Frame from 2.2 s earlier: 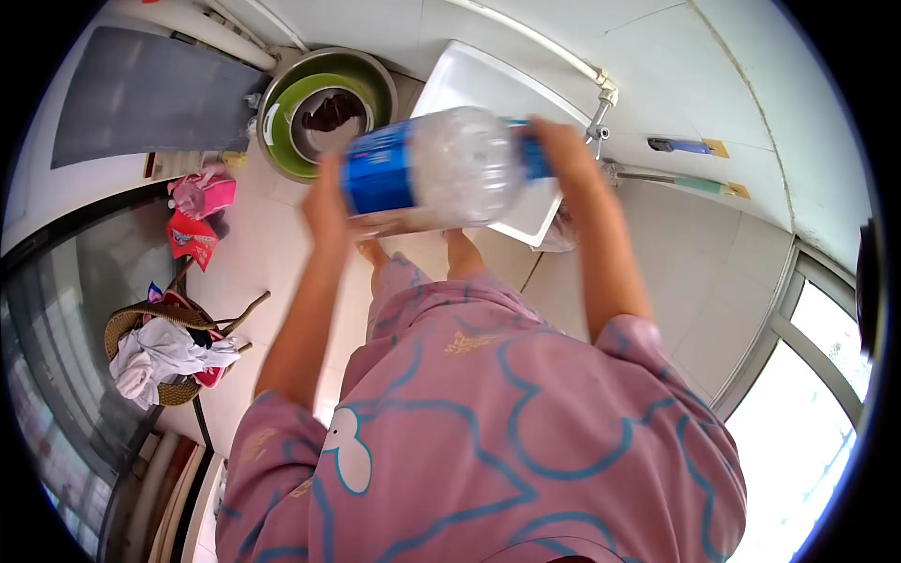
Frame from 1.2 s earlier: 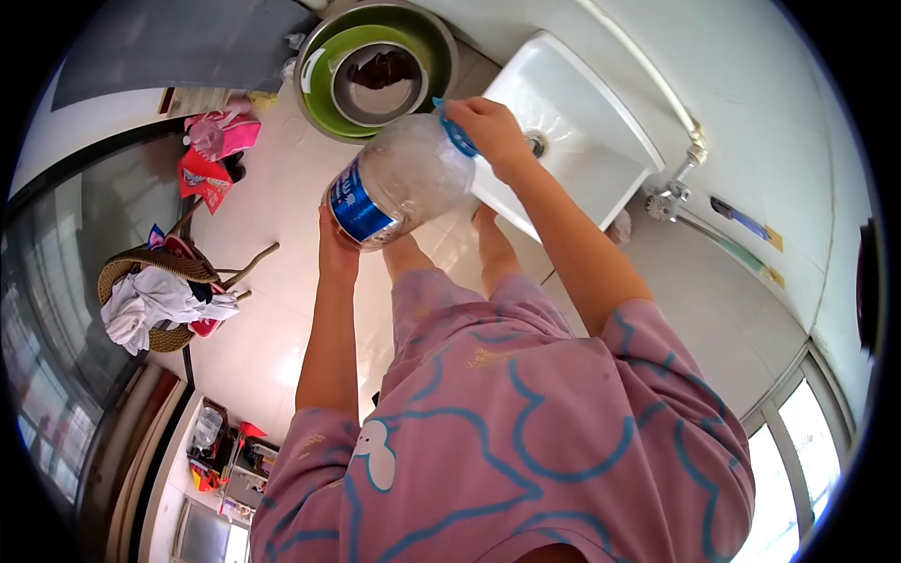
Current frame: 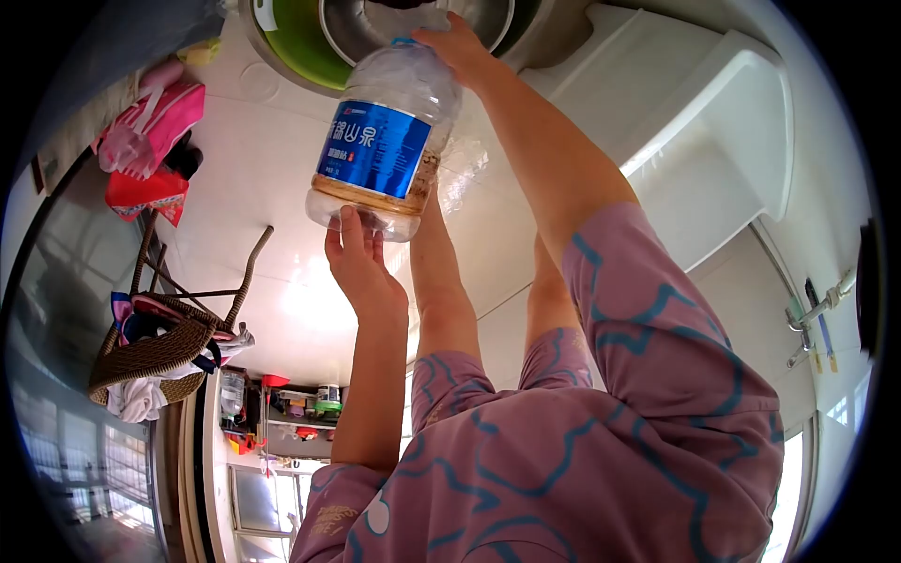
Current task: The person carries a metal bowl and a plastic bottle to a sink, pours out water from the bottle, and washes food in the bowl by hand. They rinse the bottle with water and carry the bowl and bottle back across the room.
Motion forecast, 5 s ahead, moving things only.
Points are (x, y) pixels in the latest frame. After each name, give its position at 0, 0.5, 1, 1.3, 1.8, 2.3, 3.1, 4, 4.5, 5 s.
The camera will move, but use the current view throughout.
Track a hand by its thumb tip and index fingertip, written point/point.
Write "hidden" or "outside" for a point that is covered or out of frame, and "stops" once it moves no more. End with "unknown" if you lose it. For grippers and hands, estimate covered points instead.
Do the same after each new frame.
large clear plastic bottle with blue label and handle: (384, 141) (363, 141) (354, 148) (338, 145) (334, 132) (334, 136) (395, 179) (353, 240) (330, 280) (305, 312)
metal bowl with dark red food: (415, 17) (415, 17) (415, 17) (415, 17) (415, 17) (415, 17) (415, 17) (409, 17) (359, 161) (433, 263)
left hand: (345, 211)/(340, 212) (336, 249)/(311, 229) (380, 278)/(311, 251) (363, 281)/(299, 250) (369, 242)/(298, 225) (313, 268)/(255, 237) (338, 239)/(331, 229) (343, 301)/(342, 300) (328, 331)/(334, 325) (315, 359)/(278, 350)
right hand: (410, 33)/(450, 16) (406, 33)/(438, 20) (422, 36)/(417, 31) (417, 36)/(420, 27) (405, 28)/(415, 24) (412, 28)/(387, 28) (356, 264)/(299, 257) (488, 16)/(495, 18) (457, 184)/(454, 189) (511, 284)/(510, 290)

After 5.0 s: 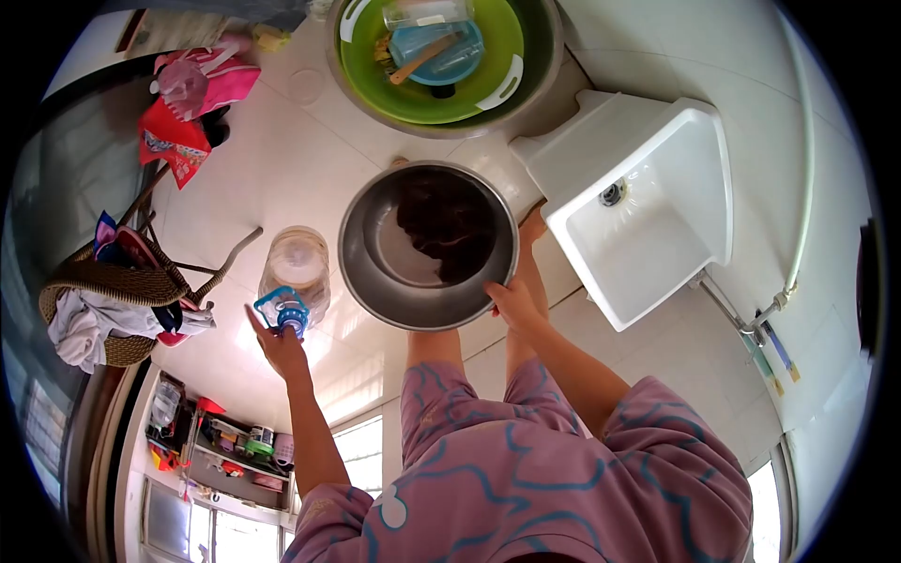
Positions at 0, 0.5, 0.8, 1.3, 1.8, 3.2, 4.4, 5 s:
large clear plastic bottle with blue label and handle: (294, 277) (320, 325) (365, 413) (347, 462) (238, 415) (373, 493) (294, 499) (162, 459)
metal bowl with dark red food: (428, 245) (474, 271) (508, 270) (532, 286) (520, 360) (597, 442) (154, 450) (103, 420)
left hand: (289, 326)/(255, 308) (302, 362)/(280, 349) (350, 433)/(330, 426) (338, 483)/(322, 483) (211, 437)/(198, 430) (366, 507)/(361, 504) (297, 506)/(302, 506) (166, 464)/(164, 463)
right hand: (487, 284)/(485, 291) (542, 323)/(539, 329) (584, 341)/(579, 345) (619, 380)/(608, 372) (545, 455)/(537, 454) (582, 496)/(583, 497) (153, 478)/(154, 479) (111, 444)/(112, 445)

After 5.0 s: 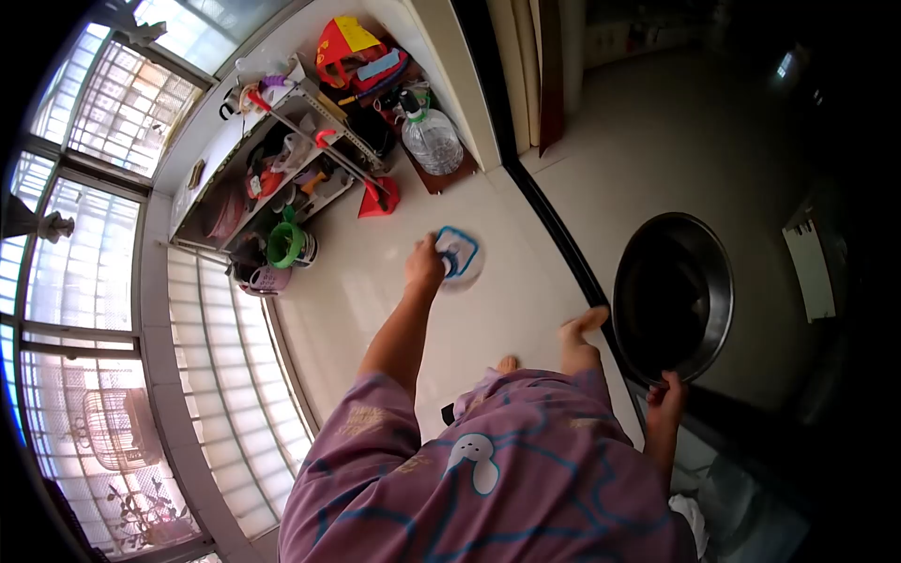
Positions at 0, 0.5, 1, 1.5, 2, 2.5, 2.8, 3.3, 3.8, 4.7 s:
large clear plastic bottle with blue label and handle: (455, 259) (491, 237) (615, 85) (686, 47) (740, 38) (770, 37) (755, 36) hidden hidden hidden
metal bowl with dark red food: (673, 300) (741, 173) (769, 112) (793, 94) (808, 86) hidden hidden hidden hidden hidden
left hand: (433, 255)/(435, 237) (488, 234)/(469, 229) (610, 69)/(602, 63) (680, 31)/(674, 26) (709, 31)/(702, 27) (765, 29)/(763, 26) (755, 35)/(751, 32) unknown
right hand: (667, 370)/(665, 375) (752, 217)/(748, 222) (776, 133)/(775, 134) (796, 105)/(794, 105) (807, 89)/(806, 89) unknown

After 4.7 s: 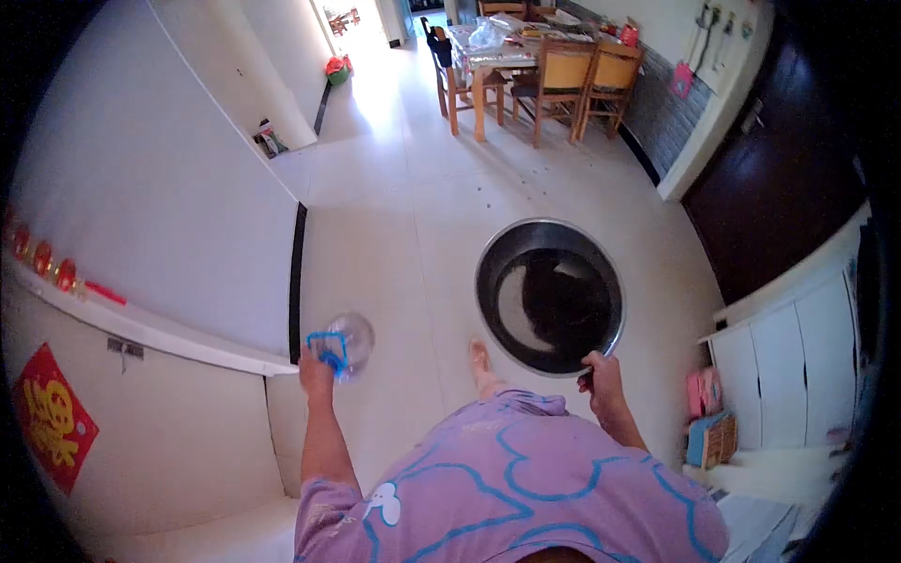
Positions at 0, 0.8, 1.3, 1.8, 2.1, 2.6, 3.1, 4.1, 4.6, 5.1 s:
large clear plastic bottle with blue label and handle: (345, 346) (312, 199) (319, 122) (320, 102) (329, 52) (329, 59) (330, 35) (340, 20) (342, 23) (351, 34)
metal bowl with dark red food: (550, 297) (406, 67) (389, 37) (378, 19) (379, 15) (371, 6) (360, 3) (350, 4) (354, 10) (360, 17)
left hand: (323, 356)/(311, 346) (305, 198)/(297, 193) (315, 121)/(309, 124) (321, 100)/(316, 104) (324, 52)/(322, 51) (330, 57)/(327, 60) (328, 34)/(325, 36) (337, 20)/(336, 22) (340, 23)/(339, 25) (351, 34)/(349, 35)
right hand: (587, 356)/(584, 363) (424, 74)/(425, 78) (402, 39)/(401, 41) (385, 20)/(384, 21) (384, 15)/(384, 17) (377, 5)/(376, 6) (365, 2)/(365, 2) (354, 2)/(353, 2) (357, 8)/(357, 7) (358, 13)/(359, 14)

